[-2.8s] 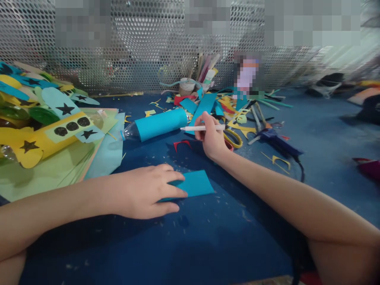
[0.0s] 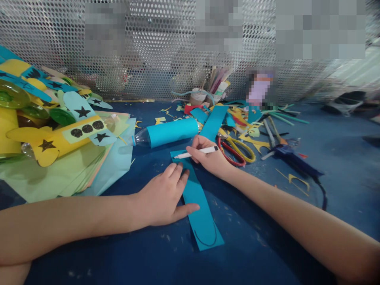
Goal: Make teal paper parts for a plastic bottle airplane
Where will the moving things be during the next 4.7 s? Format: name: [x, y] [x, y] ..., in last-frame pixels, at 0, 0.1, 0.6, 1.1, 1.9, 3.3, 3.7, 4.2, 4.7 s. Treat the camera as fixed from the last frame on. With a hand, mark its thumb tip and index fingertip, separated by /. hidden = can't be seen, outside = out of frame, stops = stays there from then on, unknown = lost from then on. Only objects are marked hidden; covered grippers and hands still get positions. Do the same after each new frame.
white marker pen: [197, 153] [196, 152] [206, 148] hidden [197, 153] [199, 150] [197, 152] [197, 152] hidden
right hand: [184, 147]/[195, 151] [185, 146]/[195, 150] [193, 142]/[202, 147] [201, 142]/[213, 147] [186, 146]/[196, 151] [188, 142]/[197, 148] [186, 145]/[195, 150] [185, 146]/[196, 151] [223, 107]/[228, 109]

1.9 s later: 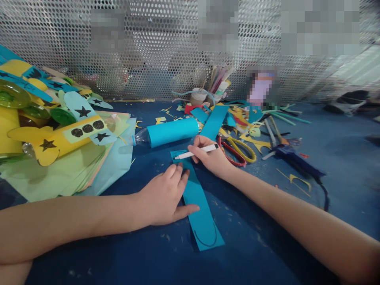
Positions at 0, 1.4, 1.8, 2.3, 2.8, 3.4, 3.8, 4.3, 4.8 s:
teal paper strip with drawn rounded ends: [197, 199] [196, 200] [196, 200] [196, 200] [195, 199] [178, 200] [175, 199] [165, 191] [172, 159]
white marker pen: [197, 152] [198, 149] [196, 151] [197, 151] hidden [271, 117] [265, 133] stops
red and yellow handled scissors: [233, 148] [233, 148] [233, 148] [233, 148] [233, 148] [233, 148] [233, 148] [242, 147] [284, 120]
left hand: [200, 210]/[188, 171] [199, 209]/[189, 171] [199, 209]/[188, 171] [199, 209]/[188, 171] [199, 206]/[190, 172] [191, 178]/[175, 152] [187, 175]/[173, 158] [183, 174]/[185, 151] [185, 135]/[184, 136]
right hand: [186, 146]/[196, 151] [189, 142]/[198, 148] [186, 145]/[196, 150] [186, 146]/[196, 151] [224, 106]/[229, 109] [242, 129]/[240, 122] [236, 131]/[240, 133] [230, 148]/[255, 150] [248, 113]/[275, 123]

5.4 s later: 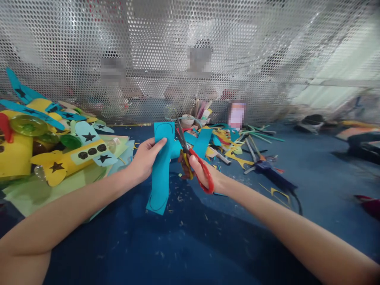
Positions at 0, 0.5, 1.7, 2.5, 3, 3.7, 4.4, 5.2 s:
teal paper strip with drawn rounded ends: [161, 168] [167, 167] [174, 171] [175, 172] [166, 168] [153, 159] [155, 138] [136, 140]
red and yellow handled scissors: [218, 151] [189, 160] [189, 160] [190, 160] [189, 160] [190, 156] [189, 157] hidden
left hand: [170, 137]/[170, 143] [171, 139]/[172, 145] [174, 143]/[176, 149] [173, 144]/[175, 150] [170, 140]/[172, 146] [165, 136]/[164, 141] [175, 149]/[169, 160] [159, 132]/[162, 152]

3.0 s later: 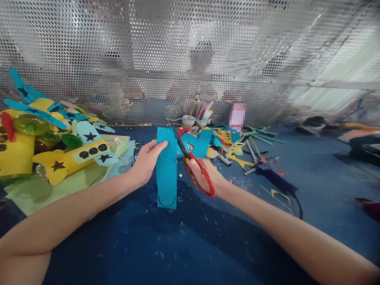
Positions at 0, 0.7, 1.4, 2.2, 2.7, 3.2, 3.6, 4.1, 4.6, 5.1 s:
teal paper strip with drawn rounded ends: [167, 168] [154, 159] [157, 138] [137, 140] [141, 145] [141, 147] [141, 147] [137, 144] [140, 141] [145, 133]
left hand: [172, 140]/[173, 146] [166, 136]/[165, 141] [176, 149]/[170, 160] [160, 132]/[163, 152] [167, 139]/[166, 158] [166, 140]/[168, 161] [167, 141]/[168, 161] [164, 137]/[164, 157] [162, 137]/[162, 156] [155, 134]/[153, 152]

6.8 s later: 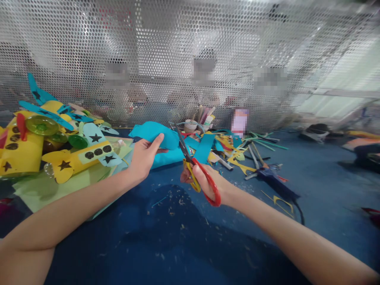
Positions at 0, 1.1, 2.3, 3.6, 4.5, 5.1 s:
teal paper strip with drawn rounded ends: [152, 131] [150, 130] [152, 130] [155, 130] [156, 130] [160, 132]
left hand: [165, 133]/[161, 147] [168, 136]/[165, 147] [167, 134]/[169, 142] [162, 132]/[160, 140] [165, 132]/[164, 138] [173, 140]/[167, 143]
right hand: [190, 164]/[186, 182] [190, 162]/[188, 180] [190, 162]/[192, 178] [187, 168]/[196, 181] [185, 169]/[191, 183] [185, 169]/[184, 180]

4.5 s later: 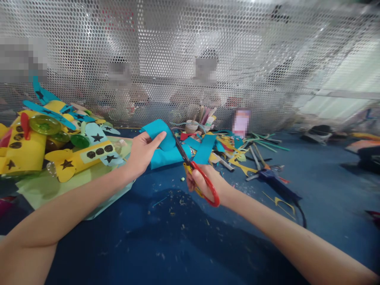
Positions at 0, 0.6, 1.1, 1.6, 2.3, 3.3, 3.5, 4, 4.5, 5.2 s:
teal paper strip with drawn rounded ends: [158, 130] [161, 132] [161, 133] [164, 134] [166, 140] [167, 175] [168, 174] [170, 175] [170, 175] [176, 176]
red and yellow handled scissors: [190, 164] [191, 166] [192, 166] [193, 165] [203, 154] [192, 165] stops
left hand: [166, 133]/[166, 138] [174, 140]/[169, 143] [173, 141]/[169, 142] [170, 138]/[169, 142] [165, 130]/[166, 133] [179, 142]/[179, 146] [179, 143]/[178, 146] [178, 143]/[177, 148] [178, 143]/[178, 148] [180, 145]/[179, 149]
right hand: [186, 169]/[192, 184] [186, 169]/[185, 180] [188, 167]/[192, 181] [190, 164]/[192, 182] [184, 166]/[193, 163] [191, 170]/[191, 181] stops

